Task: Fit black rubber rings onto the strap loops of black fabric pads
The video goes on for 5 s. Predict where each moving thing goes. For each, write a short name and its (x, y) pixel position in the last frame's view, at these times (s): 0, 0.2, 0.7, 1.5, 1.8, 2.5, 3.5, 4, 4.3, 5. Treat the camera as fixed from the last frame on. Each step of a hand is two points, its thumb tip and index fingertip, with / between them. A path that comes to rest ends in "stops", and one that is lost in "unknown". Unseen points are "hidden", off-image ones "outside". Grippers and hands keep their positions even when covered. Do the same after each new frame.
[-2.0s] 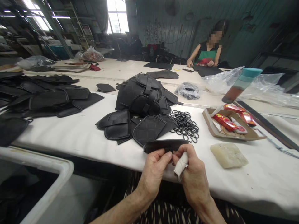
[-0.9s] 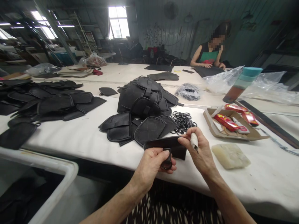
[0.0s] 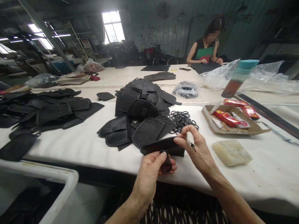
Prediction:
black fabric pad with strap: (163, 147) (163, 147) (165, 146) (165, 138) (170, 137) (171, 138) (170, 140) (168, 143) stops
white-handled awl: (191, 139) (190, 139) (193, 138) (298, 159) (294, 158) (279, 153) (252, 155) (210, 153) (208, 152) (205, 163)
left hand: (167, 150)/(173, 159) (167, 150)/(173, 158) (168, 147)/(172, 154) (167, 143)/(171, 143) (169, 144)/(174, 143) (169, 144)/(175, 144) (171, 145)/(175, 146) (170, 147)/(175, 150) stops
right hand: (177, 137)/(184, 137) (177, 137)/(184, 137) (179, 135)/(188, 133) (270, 144)/(266, 155) (263, 145)/(270, 159) (253, 143)/(261, 156) (244, 145)/(239, 153) (196, 145)/(195, 152) (193, 144)/(192, 149) (185, 157)/(185, 160)

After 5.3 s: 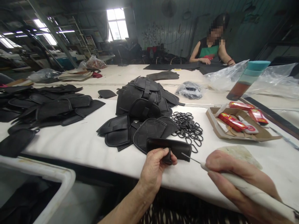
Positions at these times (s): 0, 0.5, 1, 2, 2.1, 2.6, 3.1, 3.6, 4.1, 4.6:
black fabric pad with strap: (169, 149) (168, 149) (144, 130) (115, 132) stops
black fabric pad with strap: (148, 131) (148, 131) (148, 131) (149, 133) (149, 134) (156, 136) (176, 154) (173, 153) (174, 159) (176, 172)
white-handled awl: (243, 187) (249, 192) (233, 179) (216, 166) (207, 162) (193, 159) (220, 171) (210, 179) (222, 175) (209, 156)
black rubber ring: hidden hidden hidden hidden hidden hidden (210, 154) (195, 162) (200, 155) (194, 139)
left hand: (169, 148)/(173, 156) (168, 149)/(171, 157) (139, 138)/(145, 137) (148, 156)/(153, 134) (144, 159)/(150, 135) (149, 153)/(157, 149) (157, 182)/(175, 176) (156, 179)/(172, 173) (155, 148)/(161, 145) (176, 142)/(175, 147)
right hand: (206, 171)/(210, 178) (220, 177)/(215, 175) unknown

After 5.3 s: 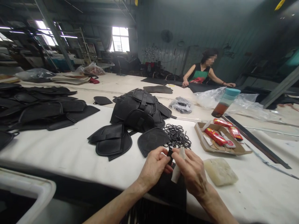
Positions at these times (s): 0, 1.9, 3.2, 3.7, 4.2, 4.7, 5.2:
black fabric pad with strap: (168, 190) (160, 165) (158, 171) (157, 171) (158, 172) (159, 171) (161, 170)
white-handled awl: (178, 165) (167, 199) (175, 190) (173, 191) (185, 166) (182, 161) (182, 161)
black rubber ring: (171, 153) hidden hidden hidden (156, 190) (155, 190) (156, 188)
left hand: (171, 156)/(171, 156) (158, 165)/(162, 175) (165, 179)/(170, 192) (164, 174)/(168, 187) (161, 173)/(165, 182) stops
right hand: (177, 160)/(171, 156) (162, 186)/(155, 193) (167, 181)/(170, 180) (167, 181)/(169, 184) (172, 162)/(178, 162) (169, 163)/(175, 159) (170, 161)/(176, 159)

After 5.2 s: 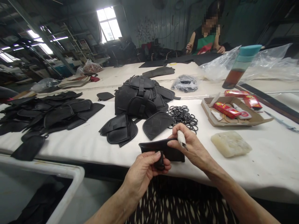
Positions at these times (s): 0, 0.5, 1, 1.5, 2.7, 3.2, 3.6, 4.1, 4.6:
black fabric pad with strap: (162, 150) (162, 150) (163, 148) (162, 148) (161, 148) (160, 142) (160, 142) (161, 142) (162, 147)
white-handled awl: (182, 139) (182, 139) (223, 164) (175, 178) (236, 181) outside (282, 145) (268, 138) (271, 150)
black rubber ring: (160, 165) (160, 165) (159, 159) (161, 160) (160, 161) (161, 154) (160, 154) (161, 153) (162, 157)
left hand: (163, 153)/(166, 158) (163, 152)/(165, 157) (160, 149)/(163, 151) (163, 150)/(162, 154) (163, 148)/(165, 153) (162, 148)/(164, 148) (162, 148)/(164, 148) (163, 149)/(165, 148) (164, 148)/(166, 150)
right hand: (170, 141)/(175, 138) (169, 141)/(175, 138) (198, 156)/(205, 154) (165, 171)/(162, 159) (215, 181)/(208, 165) (272, 136)/(273, 149) (252, 135)/(258, 147) (246, 131)/(259, 144) (270, 140)/(267, 150)

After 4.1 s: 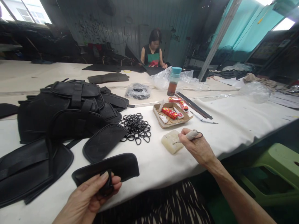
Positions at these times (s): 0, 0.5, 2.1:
black fabric pad with strap: (107, 170) (112, 175) (111, 177)
white-handled awl: (190, 136) (193, 144) (146, 180)
black rubber ring: (107, 187) (106, 193) (100, 199)
left hand: (111, 178)/(113, 176) (110, 178)/(112, 180) (105, 180)/(111, 185)
right hand: (179, 133)/(186, 142) (191, 137)/(191, 144) (132, 183)/(132, 184)

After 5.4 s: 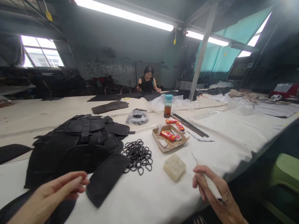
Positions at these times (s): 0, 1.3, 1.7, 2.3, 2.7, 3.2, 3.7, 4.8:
white-handled awl: (210, 185) (197, 144) (198, 143) (187, 147) (191, 148) (206, 152) (211, 157) (215, 159)
small white glue bottle: (160, 130) (160, 128) (161, 125) (171, 159) (173, 165) (170, 174) (172, 179) (174, 173)
small white glue bottle cap: hidden hidden (158, 119) (172, 147) (177, 154) (190, 156) (196, 160) (201, 162)
left hand: (84, 174)/(86, 176) (162, 130)/(159, 130) (164, 126)/(164, 127) (173, 162)/(175, 165) (173, 169)/(175, 171) (174, 176)/(173, 180) (175, 181)/(174, 191) (174, 177)/(173, 182)
right hand: (196, 174)/(191, 175) (188, 140)/(189, 141) (189, 139)/(190, 140) (174, 147)/(179, 145) (178, 149)/(183, 146) (191, 151)/(197, 150) (197, 154)/(202, 154) (201, 157)/(206, 157)

